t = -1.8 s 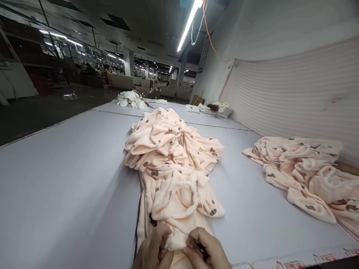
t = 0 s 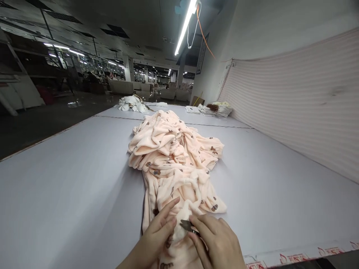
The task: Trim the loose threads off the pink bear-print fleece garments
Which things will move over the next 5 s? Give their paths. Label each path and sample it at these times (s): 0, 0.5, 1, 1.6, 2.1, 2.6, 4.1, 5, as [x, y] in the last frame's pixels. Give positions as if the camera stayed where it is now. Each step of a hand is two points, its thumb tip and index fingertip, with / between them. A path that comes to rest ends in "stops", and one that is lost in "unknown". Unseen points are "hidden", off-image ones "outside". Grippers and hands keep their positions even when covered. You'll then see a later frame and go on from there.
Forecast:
black thread snips: [190, 227] [200, 223] [182, 241] [193, 232] [200, 207] [202, 209] [190, 234] [197, 222]
bunch of pink bear-print fleece garments: [178, 194] [185, 197] [183, 197] [183, 194] [183, 190] [185, 193] [183, 193] [186, 190]
left hand: [176, 215]/[178, 198] [188, 206]/[187, 192] [184, 193]/[184, 182] [173, 238]/[175, 234] [176, 216]/[185, 215] [180, 214]/[189, 209] [173, 241]/[164, 224] [176, 236]/[187, 227]
right hand: [195, 231]/[190, 219] [203, 223]/[198, 213] [192, 252]/[181, 249] [194, 240]/[187, 228] [198, 207]/[197, 209] [197, 210]/[193, 211] [186, 243]/[183, 232] [191, 220]/[187, 216]

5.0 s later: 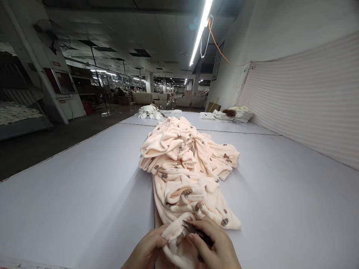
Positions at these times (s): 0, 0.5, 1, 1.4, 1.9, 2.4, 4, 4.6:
black thread snips: [197, 232] [201, 234] outside [209, 236] [211, 253] [215, 243] [188, 268] [203, 243]
left hand: [172, 242]/[184, 234] [183, 232]/[197, 225] [195, 209]/[201, 196] [198, 258]/[192, 253] [180, 246]/[182, 257] [188, 240]/[192, 237] [189, 199]/[201, 207] [177, 246]/[182, 242]
right hand: [192, 229]/[188, 225] [200, 232]/[195, 224] outside [202, 238]/[204, 245] [204, 255]/[202, 247] [212, 244]/[205, 235] outside/[185, 257] [199, 247]/[195, 246]

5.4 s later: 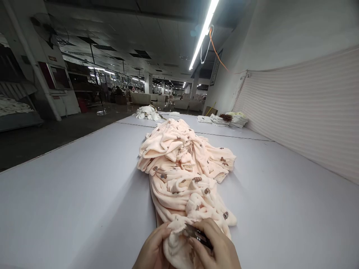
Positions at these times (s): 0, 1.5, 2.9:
black thread snips: [197, 235] [208, 244] [200, 246]
left hand: [175, 228]/[183, 224] outside/[171, 265] [175, 249]/[181, 251]
right hand: [192, 237]/[190, 230] [200, 239]/[201, 249] [198, 246]/[193, 241]

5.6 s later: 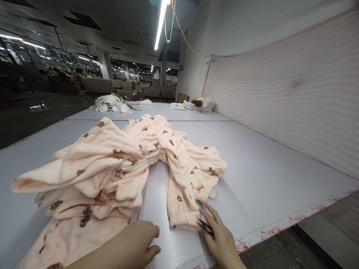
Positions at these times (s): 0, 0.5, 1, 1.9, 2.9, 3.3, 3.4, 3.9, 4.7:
black thread snips: [206, 227] [205, 213] [206, 199] [203, 187] [209, 190] [203, 196] [206, 195] [206, 193] [216, 185]
pink bear-print fleece garment: [181, 193] [186, 190] [189, 181] [186, 177] [184, 174] [185, 173] [185, 175] [187, 172] [182, 153]
left hand: [156, 245]/[158, 243] [183, 206]/[182, 205] [191, 204]/[181, 196] [179, 196]/[183, 191] [185, 197]/[192, 192] [185, 190]/[193, 184] [186, 190]/[194, 184] [191, 188]/[199, 186] [200, 203]/[196, 193]
right hand: [210, 229]/[200, 210] [200, 210]/[197, 209] [199, 194]/[196, 198] [198, 186]/[194, 183] [204, 188]/[204, 187] [199, 195]/[194, 189] [200, 195]/[193, 189] [203, 194]/[196, 188] [213, 183]/[211, 187]

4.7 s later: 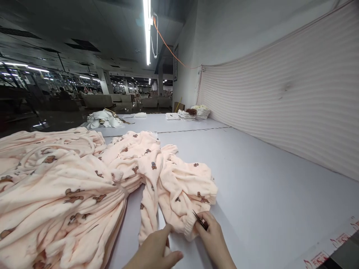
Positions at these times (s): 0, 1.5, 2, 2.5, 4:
black thread snips: [201, 221] [193, 220] [207, 221] [209, 212] [189, 202]
pink bear-print fleece garment: [178, 209] [169, 210] [169, 213] [158, 207] hidden
pink bear-print fleece garment: hidden hidden [191, 205] [186, 207] [177, 202]
left hand: [177, 255]/[176, 235] [169, 222]/[172, 221] [161, 228]/[158, 234] [169, 225]/[166, 233] [175, 206]/[177, 215]
right hand: [197, 219]/[195, 224] [186, 219]/[184, 214] [201, 222]/[196, 216] [203, 208]/[201, 214] [188, 203]/[188, 204]

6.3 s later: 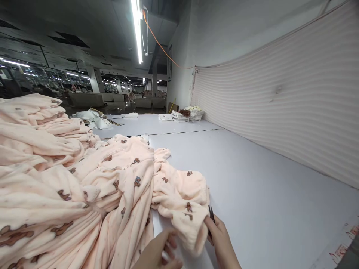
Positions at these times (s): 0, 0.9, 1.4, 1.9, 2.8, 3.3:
black thread snips: [211, 215] [188, 240] [211, 208] [206, 208] [189, 230] [207, 209]
pink bear-print fleece garment: [182, 217] [167, 214] [159, 221] hidden hidden hidden
pink bear-print fleece garment: hidden [186, 188] [185, 187] [180, 195] [166, 208] [164, 219]
left hand: [182, 261]/[181, 234] [169, 236]/[180, 227] [176, 257]/[176, 256] [184, 244]/[182, 224] [177, 228]/[183, 229] [178, 248]/[179, 249]
right hand: [202, 214]/[196, 215] [185, 240]/[181, 235] [208, 210]/[204, 198] [199, 206]/[196, 211] [190, 231]/[186, 224] [199, 208]/[197, 202]

